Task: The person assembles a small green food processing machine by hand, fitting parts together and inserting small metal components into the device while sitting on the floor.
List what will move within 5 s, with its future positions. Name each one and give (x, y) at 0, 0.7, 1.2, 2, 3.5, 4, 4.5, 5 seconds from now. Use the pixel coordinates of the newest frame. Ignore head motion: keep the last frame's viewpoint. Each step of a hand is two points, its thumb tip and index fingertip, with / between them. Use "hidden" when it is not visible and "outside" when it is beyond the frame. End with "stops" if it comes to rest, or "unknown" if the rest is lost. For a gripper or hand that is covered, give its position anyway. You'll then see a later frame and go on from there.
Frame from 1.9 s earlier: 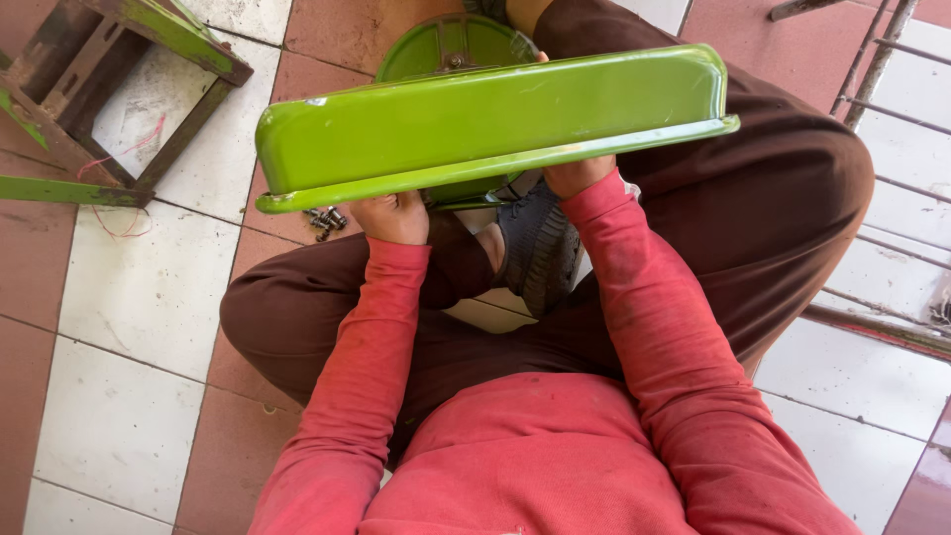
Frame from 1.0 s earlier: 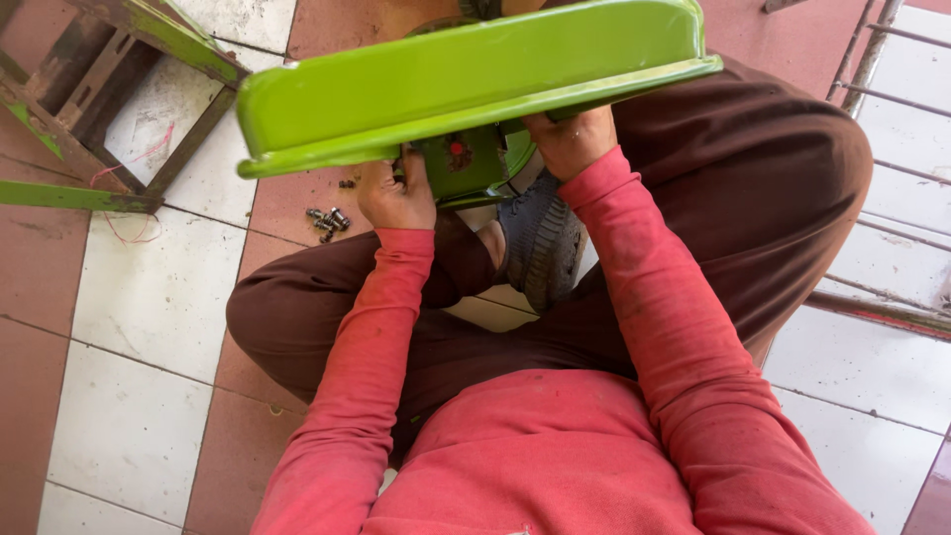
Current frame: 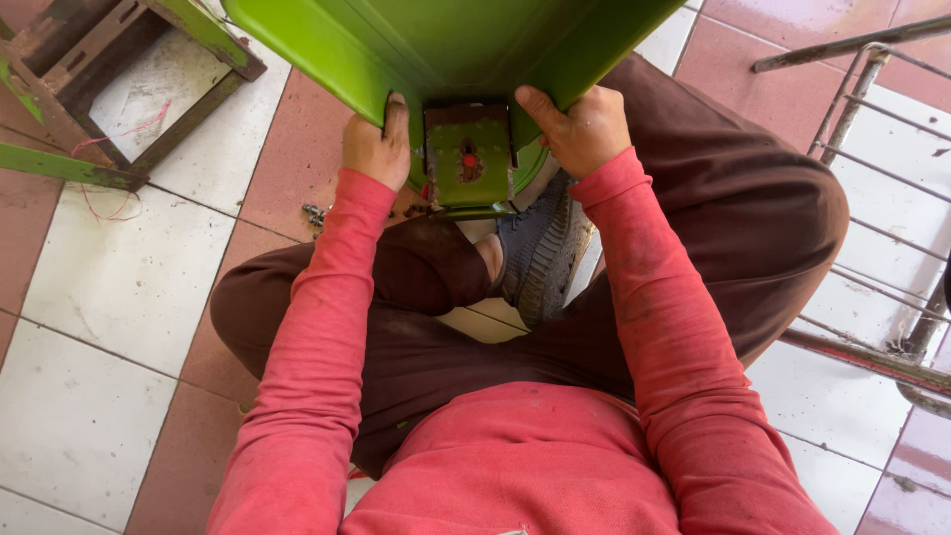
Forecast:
green metal hopper: (461, 45) (425, 41) (371, 8) (409, 104) outside outside (496, 21) outside
left hand: (397, 95)/(402, 114) (396, 100)/(400, 106) (386, 86)/(394, 74) (426, 93)/(445, 73) (433, 148)/(412, 137) (452, 138)/(436, 129) (486, 142)/(478, 141) (427, 149)/(376, 125)
right hand: (521, 91)/(532, 94) (522, 148)/(523, 135) (528, 141)/(542, 109) (542, 175)/(584, 100) (532, 94)/(528, 100) (507, 67)/(491, 58) (488, 43)/(473, 37) (513, 32)/(497, 22)

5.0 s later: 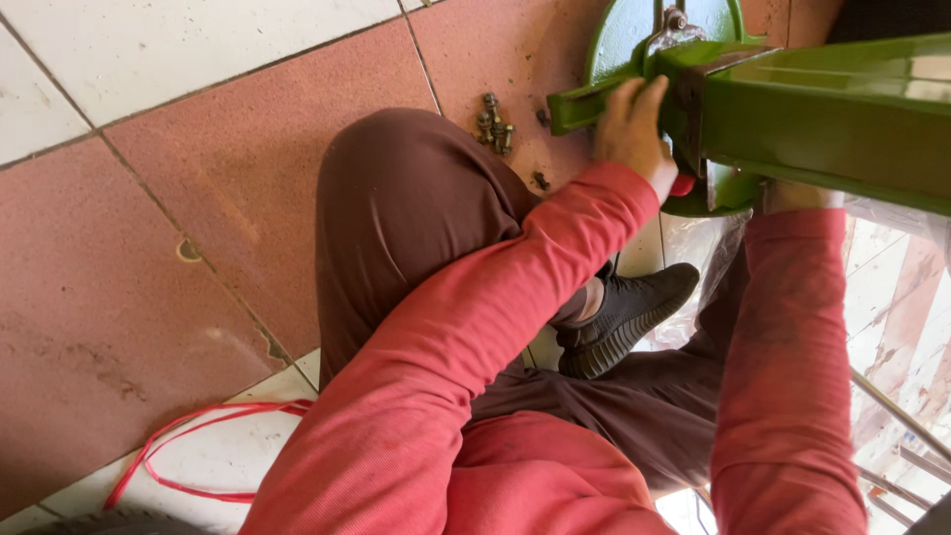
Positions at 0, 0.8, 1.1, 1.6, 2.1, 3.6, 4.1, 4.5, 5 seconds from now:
green metal hopper: (832, 119) (814, 145) (820, 155) (798, 157) (820, 161) outside outside outside outside
left hand: (655, 144)/(661, 77) (647, 185)/(668, 63) (651, 190)/(672, 76) (653, 186)/(676, 74) (659, 186)/(683, 69) (641, 179)/(617, 131) (630, 165)/(608, 143) (633, 107)/(648, 81) (637, 87)/(667, 54)
right hand: (796, 162)/(789, 139) (757, 150)/(775, 126) (808, 196)/(832, 153) (808, 192)/(833, 140) (810, 200)/(825, 155) (729, 192)/(724, 202) (709, 192)/(703, 193) (694, 214)/(721, 204) (675, 209)/(717, 197)

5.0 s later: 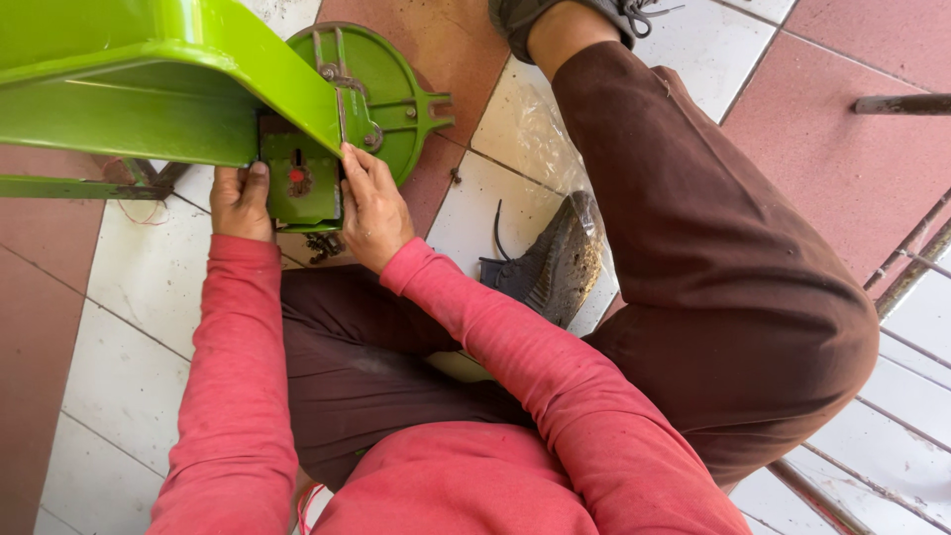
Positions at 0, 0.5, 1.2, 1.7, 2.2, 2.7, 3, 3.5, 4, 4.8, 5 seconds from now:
green metal hopper: (171, 82) (232, 85) stops
small dark bolt: (455, 175) (455, 175) (420, 229) (400, 250) (388, 260) (396, 256) (389, 256) (397, 249) (400, 254) hidden hidden
small metal nut: hidden hidden hidden hidden hidden hidden hidden hidden (407, 250) (354, 259) (352, 245)
left hand: (262, 166)/(246, 132) (215, 230)/(168, 224) (420, 246)/(413, 225) (403, 266)/(395, 254) (391, 253)/(392, 246) (394, 259)/(394, 247) (390, 255)/(390, 243) (397, 249)/(396, 240) (393, 244)/(396, 238) (291, 178)/(272, 163) (285, 160)/(266, 149)
right hand: (348, 184)/(345, 145) (477, 98)/(475, 89) (430, 240)/(427, 215) (409, 245)/(414, 254) (405, 267)/(398, 241) (406, 257)/(401, 240) (404, 257)/(401, 247) (410, 251)/(406, 239) (417, 257)/(413, 242) (357, 255)/(352, 245) (353, 244)/(355, 252)

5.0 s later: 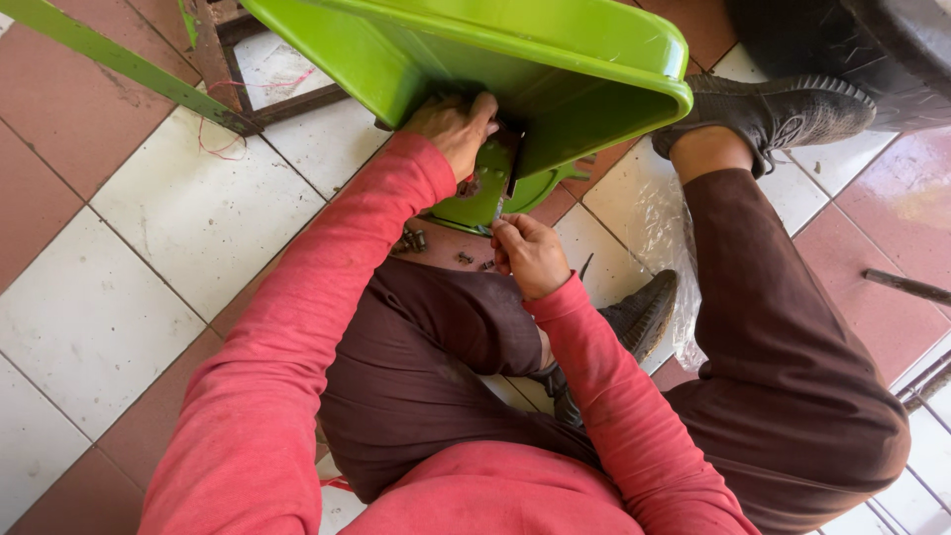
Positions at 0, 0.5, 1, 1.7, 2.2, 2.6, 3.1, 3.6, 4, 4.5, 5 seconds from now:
small metal nut: (495, 223) (495, 229) (501, 225) (584, 147) (596, 142) (601, 144) (598, 142) (590, 130) (590, 133) (592, 144) (585, 132)
left hand: (490, 129)/(480, 113) (493, 125)/(501, 120) (513, 139)/(516, 131) (549, 117)/(535, 116) (575, 122)/(565, 115) (566, 125)/(559, 116) (574, 126)/(565, 123) (570, 126)/(563, 123) (555, 126)/(561, 123) (550, 127)/(557, 121) (550, 125)/(554, 119)
right hand: (498, 222)/(491, 230) (501, 220)/(491, 237) (506, 222)/(497, 231) (588, 152)/(587, 144) (599, 149)/(602, 139) (604, 153)/(608, 144) (601, 148)/(601, 142) (596, 134)/(587, 155) (593, 140)/(592, 149) (601, 149)/(599, 145) (590, 134)/(587, 140)

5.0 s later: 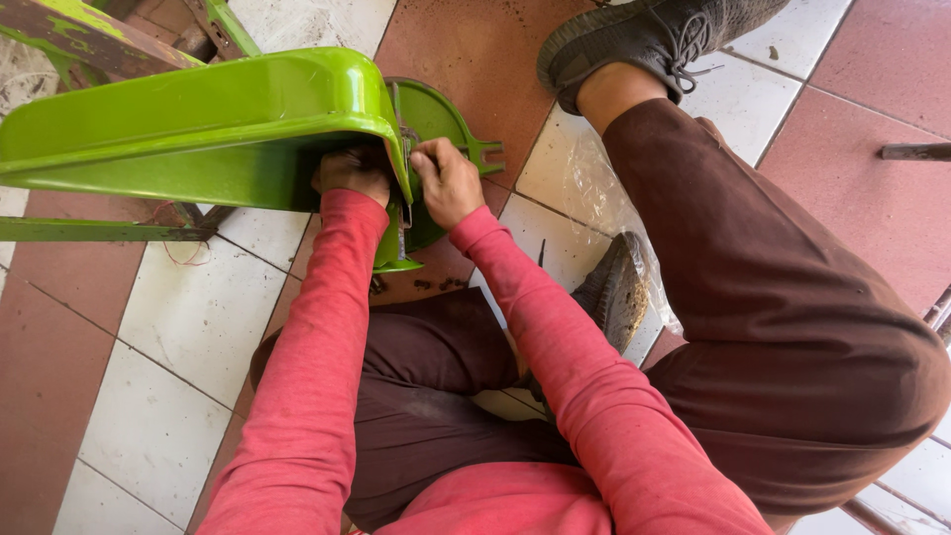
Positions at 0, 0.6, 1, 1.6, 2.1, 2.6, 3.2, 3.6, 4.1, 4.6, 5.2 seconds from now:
left hand: (382, 160)/(384, 151) (380, 158)/(381, 151) (380, 157)/(379, 152) (382, 156)/(380, 152) (385, 153)/(381, 151) (389, 150)/(383, 149) (388, 142)/(384, 144) (388, 145)/(374, 155) (382, 142)/(371, 150) (392, 147)/(378, 154) (390, 144)/(379, 148)

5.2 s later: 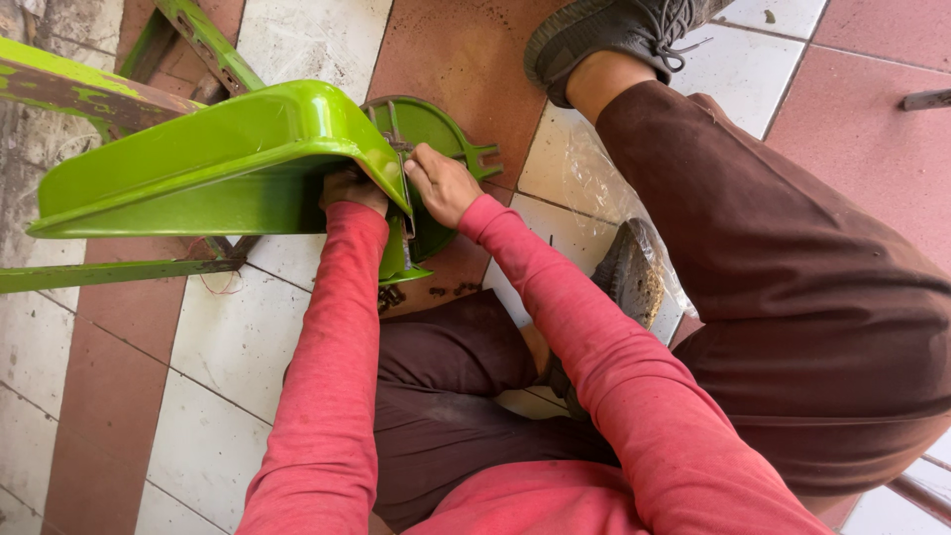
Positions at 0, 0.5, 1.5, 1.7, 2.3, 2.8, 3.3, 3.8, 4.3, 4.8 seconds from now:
small dark bolt with nut: (467, 288) (467, 288) (467, 288) (467, 288) (467, 288) (469, 282) (433, 311) (411, 337) stops
left hand: (388, 164)/(379, 169) (387, 161)/(379, 166) (384, 165)/(378, 166) (375, 167)/(370, 161) (313, 299)/(307, 290) (343, 317)/(342, 307) (426, 338)/(420, 321) (384, 359)/(384, 347) (385, 368)/(372, 353) (381, 362)/(393, 360)
right hand: (410, 166)/(415, 164) (417, 174)/(420, 163) (413, 169)/(418, 170) (444, 151)/(446, 152) (463, 244)/(465, 232) (468, 290)/(462, 282) (427, 334)/(427, 318) (398, 363)/(390, 351) (397, 342)/(401, 346) (394, 375)/(389, 357)

